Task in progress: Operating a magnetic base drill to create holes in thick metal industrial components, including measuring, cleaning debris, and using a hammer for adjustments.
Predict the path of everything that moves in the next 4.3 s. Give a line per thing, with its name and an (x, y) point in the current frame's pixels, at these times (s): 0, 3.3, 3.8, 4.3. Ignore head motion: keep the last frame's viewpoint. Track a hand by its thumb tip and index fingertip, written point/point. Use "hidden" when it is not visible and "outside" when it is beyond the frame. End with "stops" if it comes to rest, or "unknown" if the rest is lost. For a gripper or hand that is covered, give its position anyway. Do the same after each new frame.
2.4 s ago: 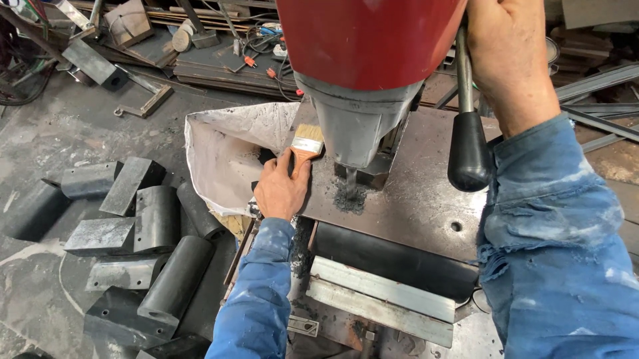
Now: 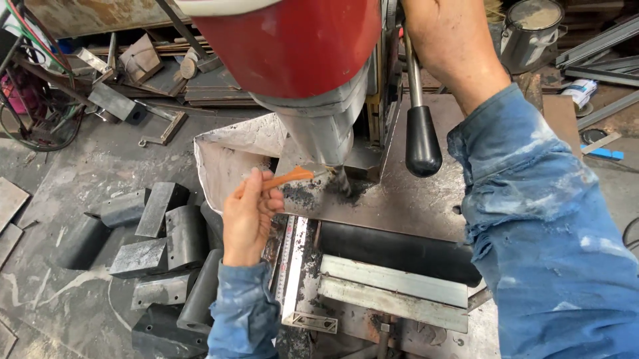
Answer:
orange-handled paintbrush: (290, 177) (236, 181) (280, 152) (296, 158)
left hand: (253, 175)/(269, 176) (222, 171)/(225, 174) (251, 150)/(254, 146) (267, 157)/(277, 153)

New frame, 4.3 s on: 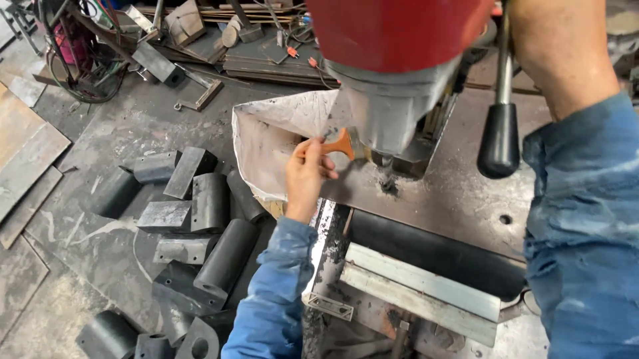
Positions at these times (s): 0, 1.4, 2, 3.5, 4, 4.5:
orange-handled paintbrush: (340, 146) (313, 142) (344, 164) (339, 147) (335, 145) (331, 143)
drill feed handle with black grips: hidden (488, 118) (477, 127) (487, 82) (531, 109) (485, 125)
left hand: (312, 142)/(322, 139) (297, 152)/(302, 150) (333, 169)/(319, 159) (338, 159)/(307, 146) (335, 159)/(307, 147) (332, 156)/(305, 145)

